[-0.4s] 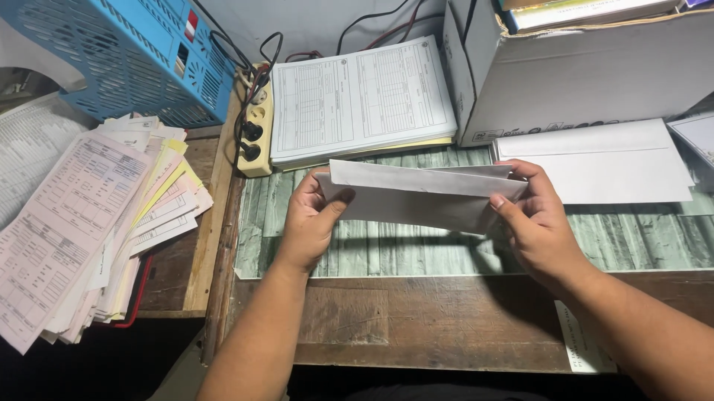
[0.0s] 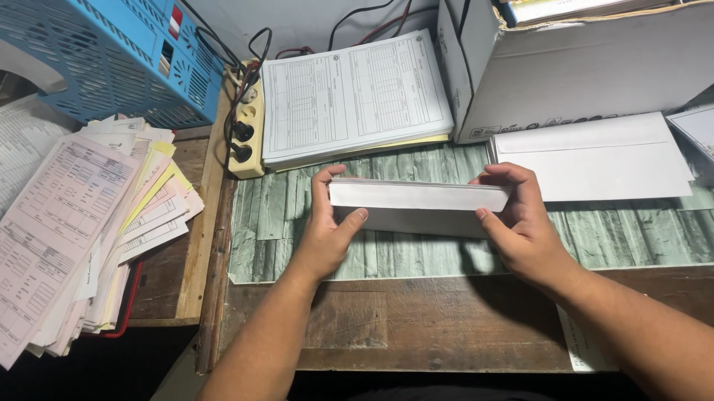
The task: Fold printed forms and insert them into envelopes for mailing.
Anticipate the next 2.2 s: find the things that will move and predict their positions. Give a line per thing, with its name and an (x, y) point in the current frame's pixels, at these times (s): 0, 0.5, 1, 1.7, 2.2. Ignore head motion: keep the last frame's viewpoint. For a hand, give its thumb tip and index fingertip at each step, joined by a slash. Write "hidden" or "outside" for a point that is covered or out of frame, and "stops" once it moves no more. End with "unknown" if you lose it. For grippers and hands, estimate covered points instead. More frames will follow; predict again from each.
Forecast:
small stack of white envelopes: (419, 205) (422, 208) (419, 196) (335, 215) (258, 252)
left hand: (362, 217)/(342, 176) (372, 220)/(348, 176) (402, 237)/(366, 190) (372, 239)/(311, 162) (291, 245)/(214, 215)
right hand: (480, 214)/(488, 170) (484, 208)/(490, 180) (490, 238)/(499, 221) (435, 296)/(433, 272) (444, 282)/(430, 242)

